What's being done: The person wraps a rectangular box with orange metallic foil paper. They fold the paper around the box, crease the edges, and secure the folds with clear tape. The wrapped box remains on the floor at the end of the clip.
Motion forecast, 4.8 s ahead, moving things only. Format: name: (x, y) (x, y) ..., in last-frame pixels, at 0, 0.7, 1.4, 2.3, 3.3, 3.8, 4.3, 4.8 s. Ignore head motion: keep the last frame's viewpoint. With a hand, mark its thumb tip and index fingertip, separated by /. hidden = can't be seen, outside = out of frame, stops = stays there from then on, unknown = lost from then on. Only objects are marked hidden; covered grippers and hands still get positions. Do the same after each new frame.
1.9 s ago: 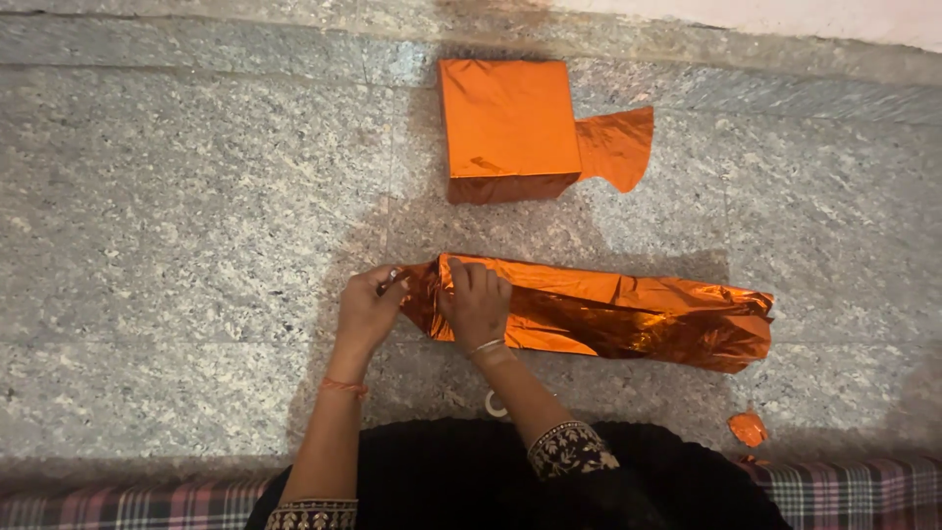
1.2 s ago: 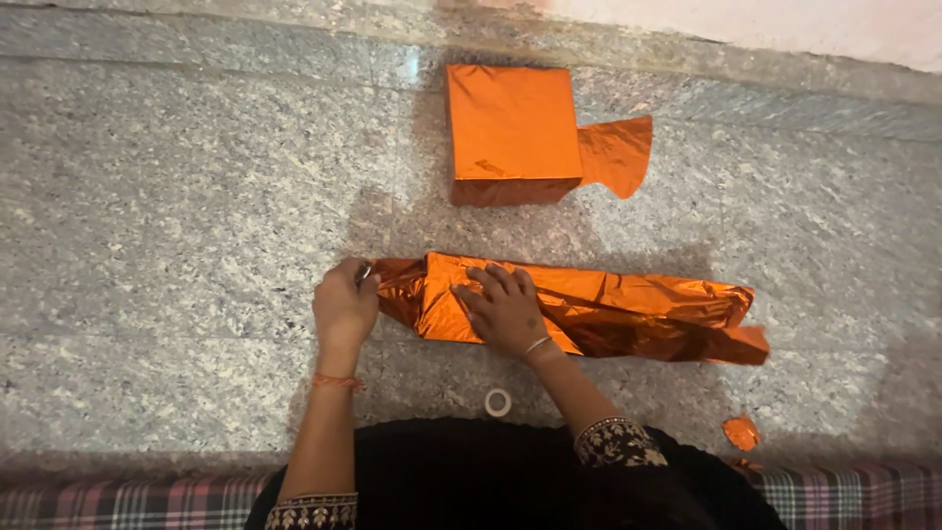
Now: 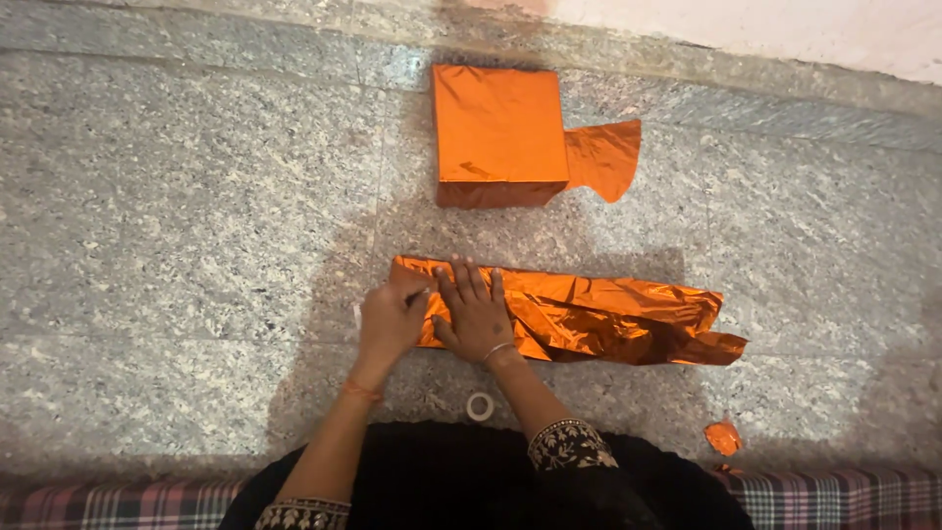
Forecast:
long box wrapped in orange foil paper: (559, 314) (555, 315) (554, 315) (554, 313) (557, 314) (554, 318) (553, 311) (530, 309)
left hand: (424, 291)/(430, 280) (443, 305)/(446, 294) (449, 315)/(453, 288) (422, 293)/(426, 285) (447, 307)/(431, 271) (445, 319)/(442, 292) (443, 318)/(446, 283) (425, 325)/(427, 289)
right hand: (436, 320)/(445, 268) (441, 324)/(460, 261) (453, 310)/(472, 257) (469, 306)/(466, 258) (470, 304)/(466, 262) (478, 309)/(479, 274) (472, 416)/(468, 407) (525, 454)/(522, 442)

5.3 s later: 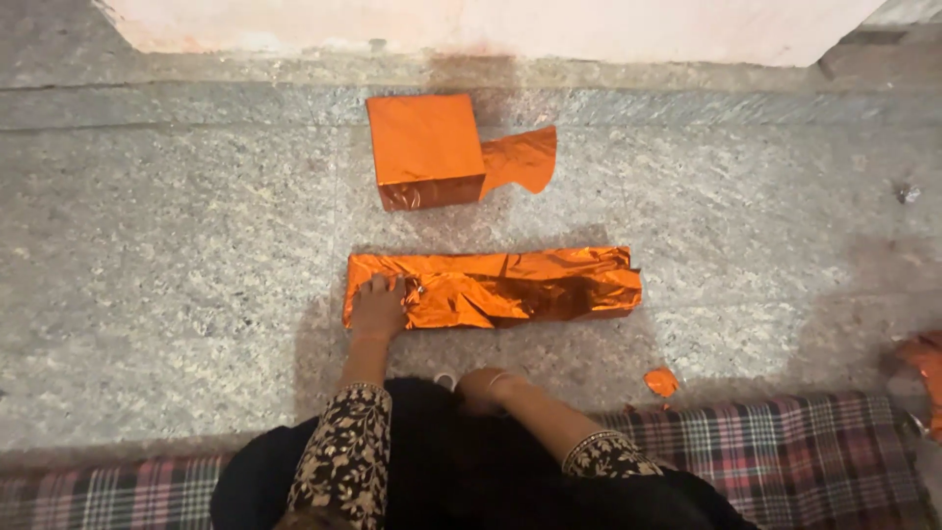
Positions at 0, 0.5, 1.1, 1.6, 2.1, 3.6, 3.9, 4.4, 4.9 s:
long box wrapped in orange foil paper: (490, 289) (489, 287) (491, 288) (497, 289) (495, 289) (512, 296) stops
left hand: (402, 308)/(401, 276) (404, 304)/(404, 274) (405, 308)/(401, 276) (404, 307)/(406, 277) (408, 310)/(406, 277) (413, 303)/(421, 287) (419, 308)/(424, 289) (429, 305)/(428, 293) (437, 313)/(429, 287)
right hand: (466, 410)/(469, 407) (445, 439)/(443, 435) (428, 446)/(416, 438) (459, 301)/(456, 269) (457, 301)/(465, 258) (469, 307)/(475, 263) (438, 331)/(448, 294) stops

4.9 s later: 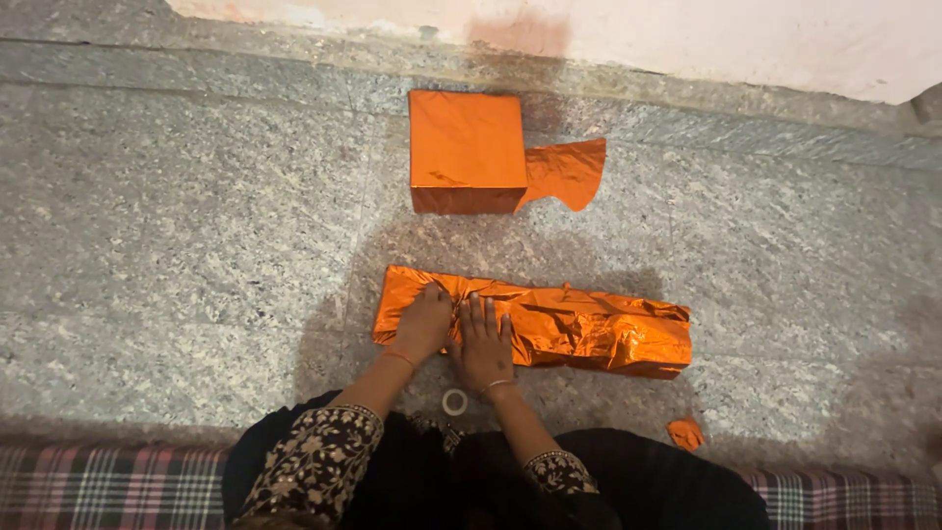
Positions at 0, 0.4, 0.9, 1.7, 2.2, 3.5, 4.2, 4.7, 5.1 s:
left hand: (450, 327)/(444, 298) (448, 326)/(442, 301) (453, 318)/(446, 314) (452, 310)/(450, 313) (455, 309)/(454, 306) (459, 315)/(458, 303) (423, 283)/(395, 250) (439, 299)/(416, 263) (447, 308)/(426, 269)

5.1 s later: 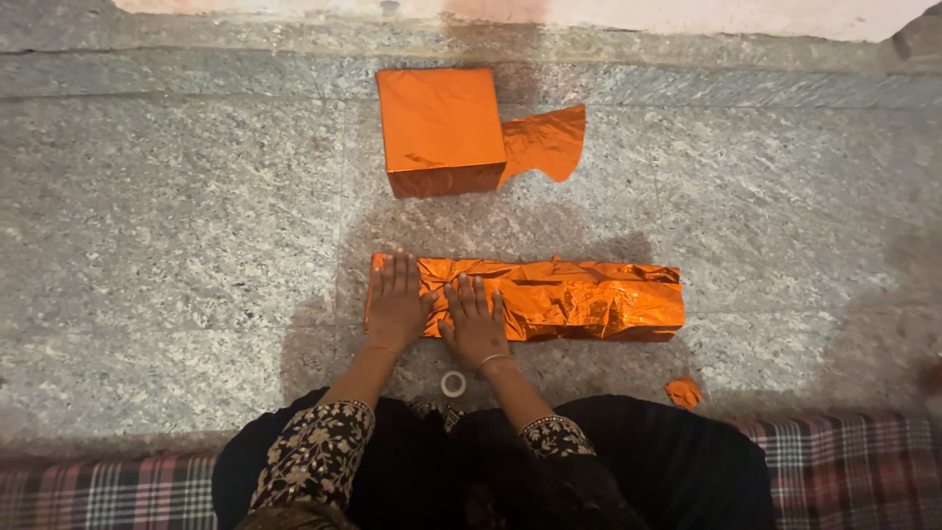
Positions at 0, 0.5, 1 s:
left hand: (434, 295)/(410, 256) (425, 296)/(434, 279) (437, 311)/(443, 279)

